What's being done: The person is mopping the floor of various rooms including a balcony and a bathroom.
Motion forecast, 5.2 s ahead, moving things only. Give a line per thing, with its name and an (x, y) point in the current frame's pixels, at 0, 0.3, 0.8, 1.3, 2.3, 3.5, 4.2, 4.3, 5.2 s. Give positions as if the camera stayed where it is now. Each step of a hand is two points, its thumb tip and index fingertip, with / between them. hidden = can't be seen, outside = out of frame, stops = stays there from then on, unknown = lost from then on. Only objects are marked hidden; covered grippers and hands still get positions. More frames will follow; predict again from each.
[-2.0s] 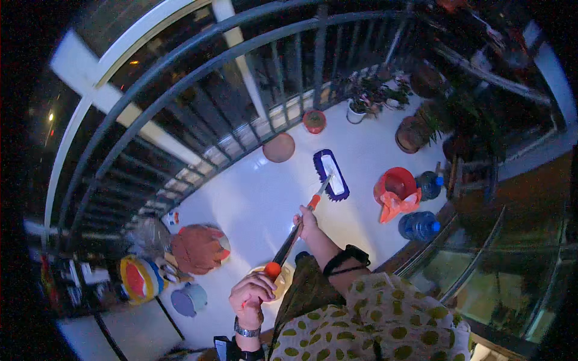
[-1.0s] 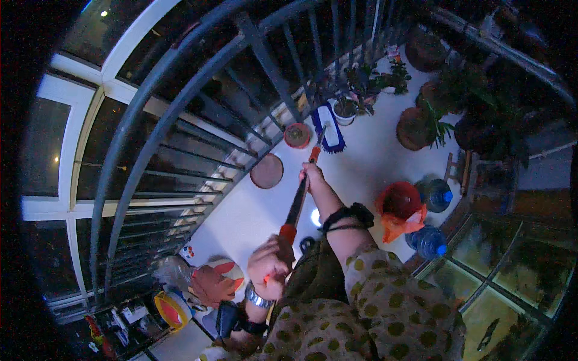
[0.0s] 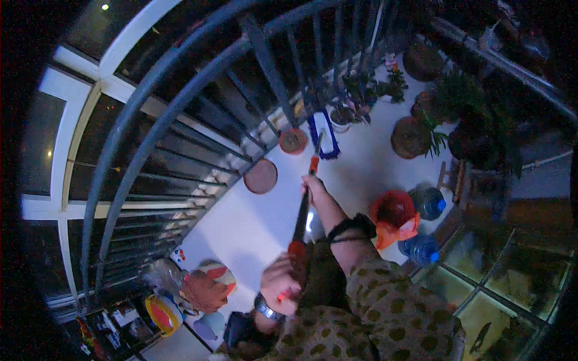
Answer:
flat mop with orange-grip metal handle: (313, 167) (313, 182) (343, 177) (384, 139) (387, 129) (349, 198) (439, 165) (450, 168) (402, 185)
left hand: (291, 291)/(294, 285) (250, 300)/(251, 298) (267, 281)/(263, 285) (341, 216)/(342, 217) (354, 189)/(356, 185) (225, 227)/(232, 228) (400, 225)/(409, 203) (417, 229)/(425, 205) (311, 213)/(330, 201)
right hand: (303, 175)/(303, 179) (292, 188)/(295, 191) (324, 182)/(325, 187) (376, 149)/(371, 152) (358, 160)/(359, 161) (318, 198)/(315, 201) (425, 179)/(421, 181) (438, 179)/(434, 183) (375, 187)/(370, 186)

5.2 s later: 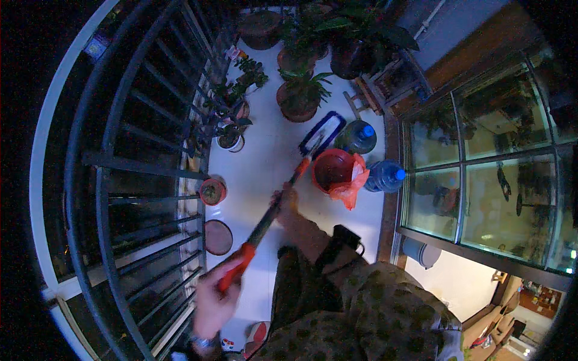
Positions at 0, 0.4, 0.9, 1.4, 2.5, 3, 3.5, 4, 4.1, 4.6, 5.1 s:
flat mop with orange-grip metal handle: (299, 170) (315, 146) (296, 181) (331, 124) (300, 164) (281, 187) (227, 230) (237, 133) (241, 115) (246, 86) (222, 179)
left hand: (234, 282)/(239, 260) (292, 234)/(292, 215) (228, 301)/(230, 280) (338, 212)/(327, 185) (269, 280)/(261, 251) (235, 306)/(227, 283) outside/(205, 346) (212, 247)/(201, 223) (216, 221)/(207, 197) (239, 164)/(227, 138) (176, 278)/(169, 252)
right hand: (286, 184)/(283, 186) (319, 155)/(318, 157) (276, 195)/(274, 199) (331, 142)/(330, 145) (291, 183)/(288, 184) (274, 209)/(272, 212) (226, 264)/(231, 259) (230, 162)/(232, 164) (233, 145)/(235, 146) (245, 115)/(245, 118) (206, 205)/(207, 208)

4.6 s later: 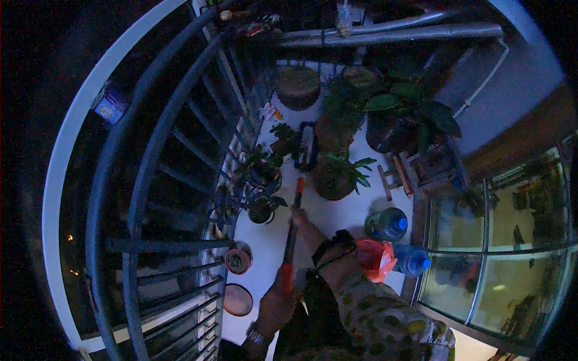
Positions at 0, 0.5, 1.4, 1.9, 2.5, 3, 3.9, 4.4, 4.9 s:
flat mop with orange-grip metal handle: (299, 190) (268, 285) (285, 233) (265, 322) outside outside outside outside outside
left hand: (295, 293)/(285, 269) outside/(223, 358) (255, 348)/(245, 324) outside unknown
right hand: (292, 212)/(291, 214) (244, 292)/(243, 294) (270, 248)/(267, 251) (231, 315)/(227, 317) (274, 354)/(266, 359) outside outside outside outside

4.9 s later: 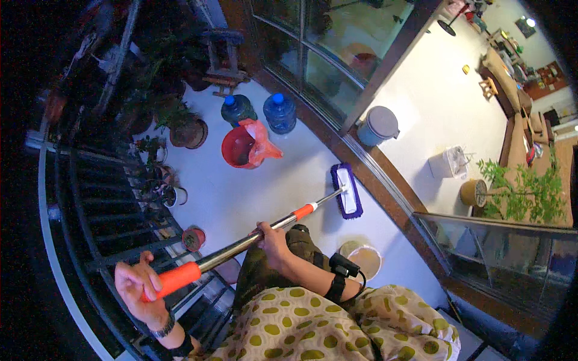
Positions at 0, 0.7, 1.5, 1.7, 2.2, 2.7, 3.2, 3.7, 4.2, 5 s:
flat mop with orange-grip metal handle: (302, 213) (264, 110) (309, 56) (330, 53) (338, 58) (324, 55) (293, 48) (248, 41) (256, 36) (284, 41)
left hand: (128, 281)/(136, 281) (185, 171)/(190, 159) (358, 51)/(355, 48) (409, 37)/(404, 38) (418, 36)/(410, 34) (377, 8)/(371, 6) outside (255, 4)/(249, 7) (293, 18)/(286, 19) (303, 32)/(284, 35)
right hand: (260, 223)/(259, 230) (272, 139)/(273, 145) (315, 96)/(314, 101) (330, 94)/(332, 96) (332, 98)/(330, 101) (321, 95)/(319, 99) (302, 93)/(305, 95) (275, 73)/(276, 78) (271, 68)/(274, 70) (281, 77)/(280, 81)

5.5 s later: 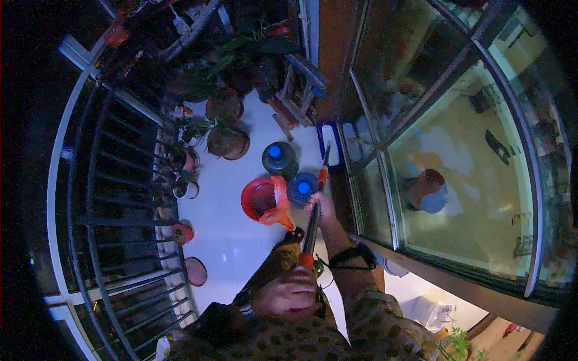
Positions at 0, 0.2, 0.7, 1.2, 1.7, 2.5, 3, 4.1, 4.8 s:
flat mop with orange-grip metal handle: (322, 178) (316, 167) (334, 223) (346, 283) (352, 309) outside outside outside outside
left hand: (319, 306)/(304, 305) (304, 275)/(287, 278) (282, 331)/(266, 331) (172, 334)/(172, 330) (299, 245)/(286, 249) outside outside outside outside
right hand: (315, 194)/(315, 197) (307, 179)/(308, 183) (308, 208)/(305, 210) (298, 245)/(292, 249) (329, 268)/(323, 273) outside outside (368, 337)/(359, 338) outside

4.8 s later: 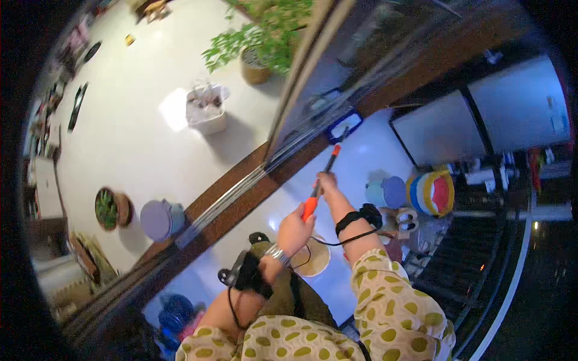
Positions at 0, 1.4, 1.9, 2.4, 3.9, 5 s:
flat mop with orange-grip metal handle: (332, 157) outside hidden hidden hidden hidden
left hand: (314, 217)/(307, 209) outside outside outside outside outside
right hand: (317, 173)/(319, 175) (172, 355)/(179, 357) (145, 342)/(148, 341) (137, 354)/(140, 352) outside outside

